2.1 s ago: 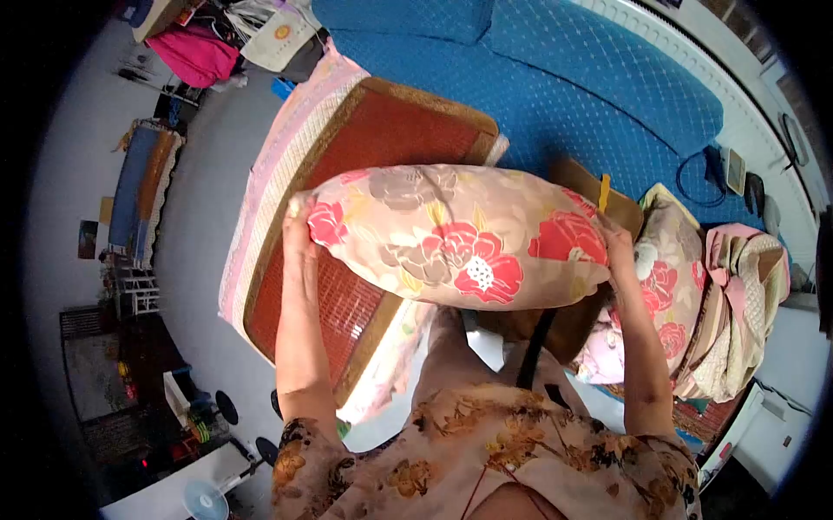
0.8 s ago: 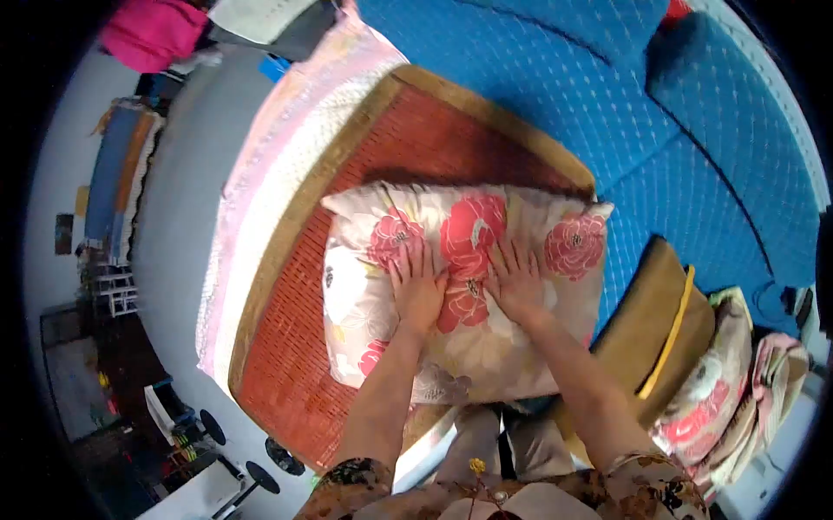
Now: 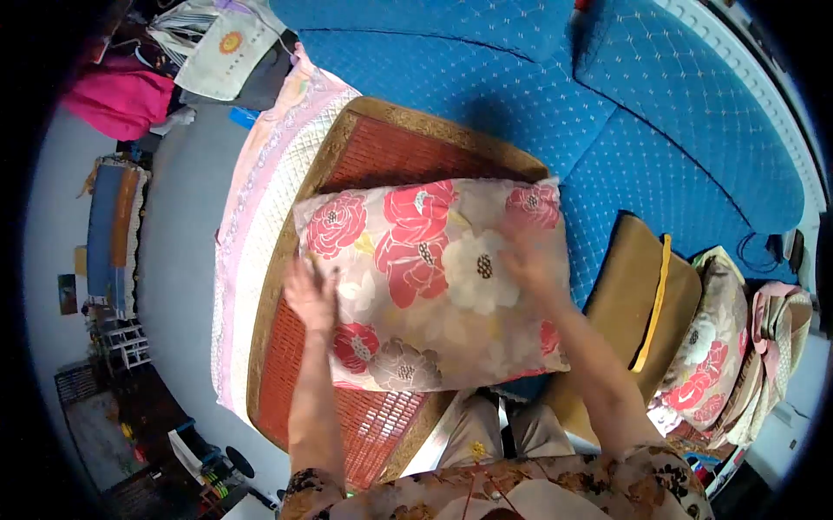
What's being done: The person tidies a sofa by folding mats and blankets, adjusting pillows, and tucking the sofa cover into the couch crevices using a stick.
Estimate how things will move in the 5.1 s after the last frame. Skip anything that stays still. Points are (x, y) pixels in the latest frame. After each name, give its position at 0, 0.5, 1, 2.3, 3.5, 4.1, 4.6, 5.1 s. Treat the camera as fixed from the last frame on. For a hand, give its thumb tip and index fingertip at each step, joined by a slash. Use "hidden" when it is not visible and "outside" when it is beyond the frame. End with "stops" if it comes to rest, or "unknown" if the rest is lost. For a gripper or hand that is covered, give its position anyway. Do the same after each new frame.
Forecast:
floral pillow: (432, 283) (427, 266) (412, 112) (419, 118) stops
striped pillow: hidden hidden hidden (720, 382) (720, 382) (720, 382) (720, 382) (726, 364)
cream quilted cover with pink trim: (768, 357) (768, 357) (768, 357) (768, 357) (768, 357) (768, 357) (766, 350) (764, 376)
left hand: (340, 276)/(301, 255) (287, 274)/(290, 270) (313, 106)/(293, 91) (418, 405)/(417, 392) (604, 450)/(599, 440) (672, 468)/(667, 461) (692, 473)/(685, 466) (749, 408)/(738, 405)
right hand: (504, 258)/(509, 221) (558, 252)/(556, 245) (532, 143)/(552, 125) (577, 505)/(576, 508) (680, 511)/(698, 498) (774, 420)/(786, 408) (776, 387)/(789, 376) (787, 426)/(792, 420)

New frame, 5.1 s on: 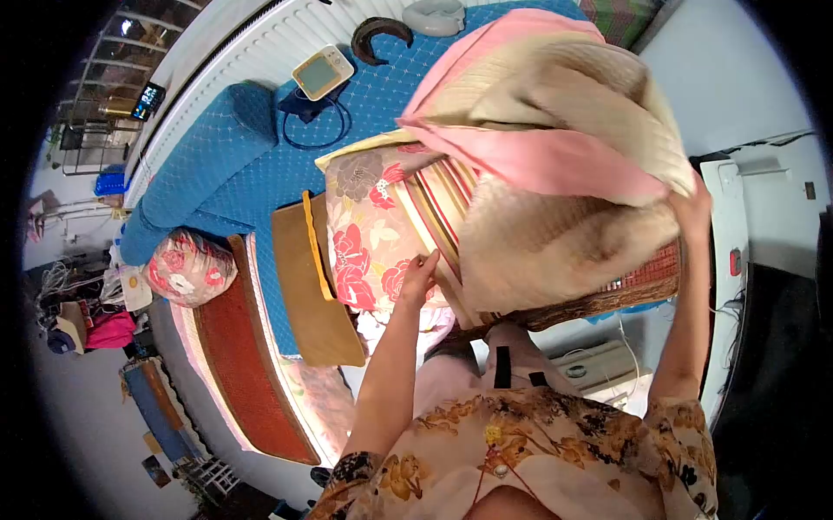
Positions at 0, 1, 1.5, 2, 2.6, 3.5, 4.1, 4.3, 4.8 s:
floral pillow: (371, 231) (371, 231) (371, 231) (371, 231) (371, 231) (299, 288) (184, 404) (174, 405) (205, 379)
striped pillow: (445, 214) (275, 357) (169, 437) (181, 395) (195, 377) (195, 377) (195, 377) (195, 377) hidden
cream quilted cover with pink trim: (553, 162) (585, 194) (574, 215) stops
left hand: (435, 252)/(435, 256) (225, 390)/(228, 368) (171, 440)/(173, 431) (202, 426)/(203, 420) (322, 312)/(324, 304) (267, 371)/(270, 356) (173, 443)/(173, 440) (179, 448)/(179, 446) (231, 402)/(235, 399)
right hand: (671, 187)/(681, 166) (626, 261)/(651, 233) (472, 323)/(474, 300) (410, 384)/(418, 368) (440, 356)/(447, 347) (391, 338)/(386, 327) (165, 369)/(166, 369) (163, 382)/(162, 382) (305, 358)/(310, 357)

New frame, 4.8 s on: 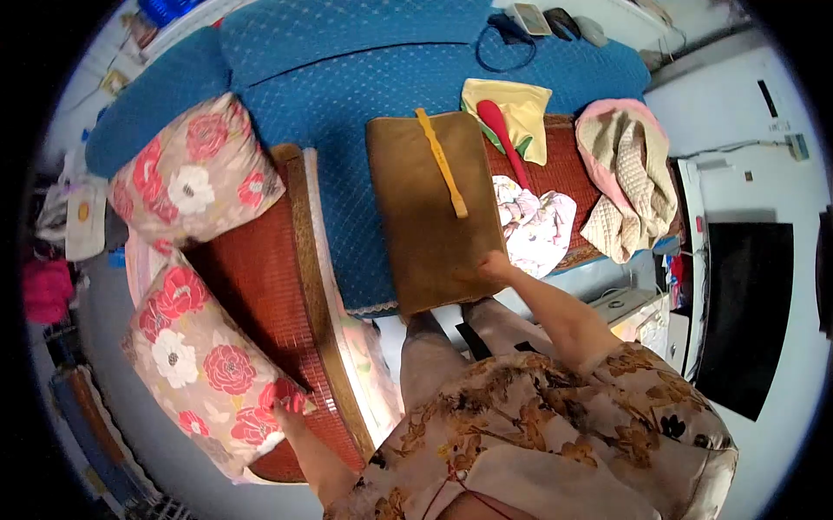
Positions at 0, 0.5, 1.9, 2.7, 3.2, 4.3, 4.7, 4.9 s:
wooden back scratcher: (441, 162) (441, 162) (580, 160) (584, 231) (525, 220) (271, 276) (256, 284) (258, 280)
red massage stick: (504, 140) (504, 140) (589, 137) (588, 198) (507, 155) (253, 268) (248, 290) (247, 288)
yellow cloth with green edge: (514, 114) (514, 114) (514, 114) (521, 112) (437, 207) (286, 495) (296, 450) (296, 450)
left hand: (272, 396)/(275, 392) (417, 250)/(412, 246) (560, 198)/(561, 189) (514, 128)/(511, 126) (428, 249)/(418, 235) (265, 502)/(258, 501) (321, 437)/(321, 428) (332, 405)/(334, 397)
right hand: (476, 270)/(477, 270) (524, 198)/(523, 196) (575, 168)/(573, 165) (581, 240)/(581, 237) (523, 222)/(522, 212) (260, 299)/(262, 293) (269, 323)/(263, 302) (335, 304)/(335, 290)

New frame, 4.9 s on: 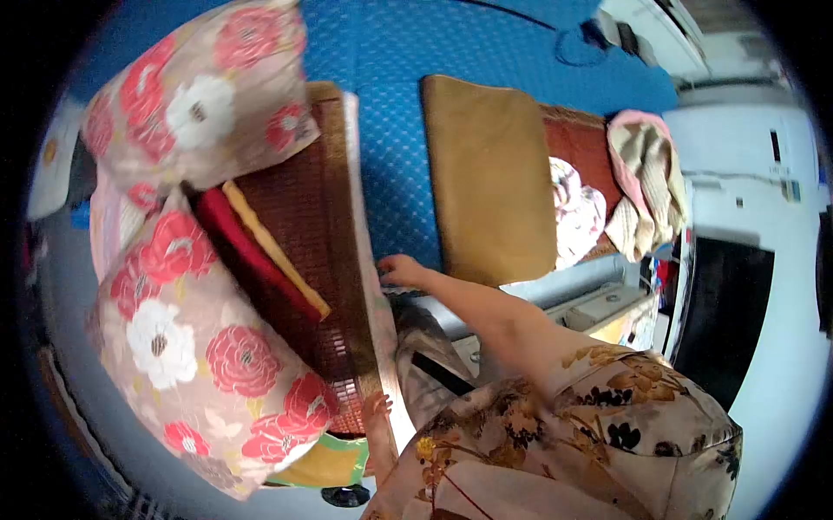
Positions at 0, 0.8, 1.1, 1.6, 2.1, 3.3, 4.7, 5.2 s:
light pink printed cloth: (575, 214) (575, 214) (587, 206) (653, 175) (591, 213) (703, 234) (608, 240) (583, 260)
left hand: (377, 406)/(376, 395) (498, 292)/(493, 284) (534, 272)/(529, 263) (602, 186)/(584, 181) (380, 184)/(382, 162) unknown
right hand: (386, 282)/(381, 264) (570, 220)/(570, 205) (609, 212)/(609, 207) (657, 245)/(655, 228) (690, 223)/(694, 214) (758, 212)/(756, 205) (703, 215)/(697, 213) (703, 274)/(703, 276)

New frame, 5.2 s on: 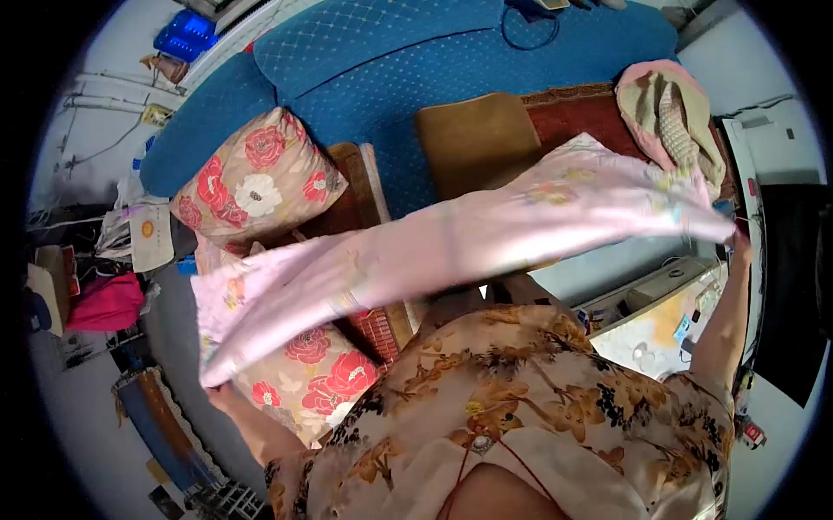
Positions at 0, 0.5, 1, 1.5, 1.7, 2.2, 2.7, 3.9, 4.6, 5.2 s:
light pink printed cloth: (449, 247) (439, 262) (454, 192) (471, 140) (539, 138) (502, 159) (461, 132) (486, 213) (493, 219) (494, 156)
left hand: (206, 372)/(205, 368) (223, 245)/(221, 231) (409, 141)/(402, 127) (445, 200)/(436, 170) (447, 216)/(444, 188) (384, 256)/(384, 252) (291, 186)/(289, 172) (401, 242)/(400, 229) (490, 189)/(474, 175) (471, 149)/(462, 133)
right hand: (735, 229)/(737, 232) (646, 121)/(640, 103) (427, 132)/(427, 125) (452, 42)/(434, 37) outside (643, 38)/(642, 46) (644, 28)/(641, 33) (586, 191)/(584, 185) (522, 217)/(520, 218) (536, 146)/(527, 135)

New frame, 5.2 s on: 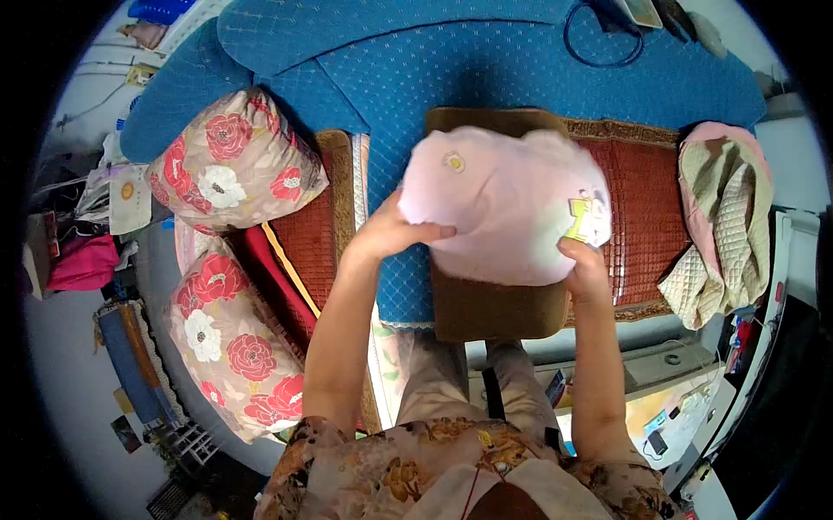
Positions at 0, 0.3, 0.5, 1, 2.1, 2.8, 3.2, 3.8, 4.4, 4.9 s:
light pink printed cloth: (505, 205) (527, 193) (497, 263) (502, 262) (160, 263) (178, 239) stops
left hand: (451, 235)/(448, 196) (459, 294)/(455, 274) (470, 322)/(460, 307) (486, 296)/(448, 284) (115, 326)/(119, 315) (176, 261)/(181, 260) (321, 343)/(326, 338) (426, 378)/(427, 368) (477, 337)/(477, 330) (536, 295)/(532, 287)
right hand: (559, 247)/(554, 215) (557, 278)/(556, 256) (535, 304)/(540, 295) (523, 277)/(530, 258) (439, 375)/(457, 348) (443, 409)/(463, 385) (503, 422)/(511, 407) (583, 471)/(586, 465) (623, 439)/(633, 429) (745, 347)/(759, 336)

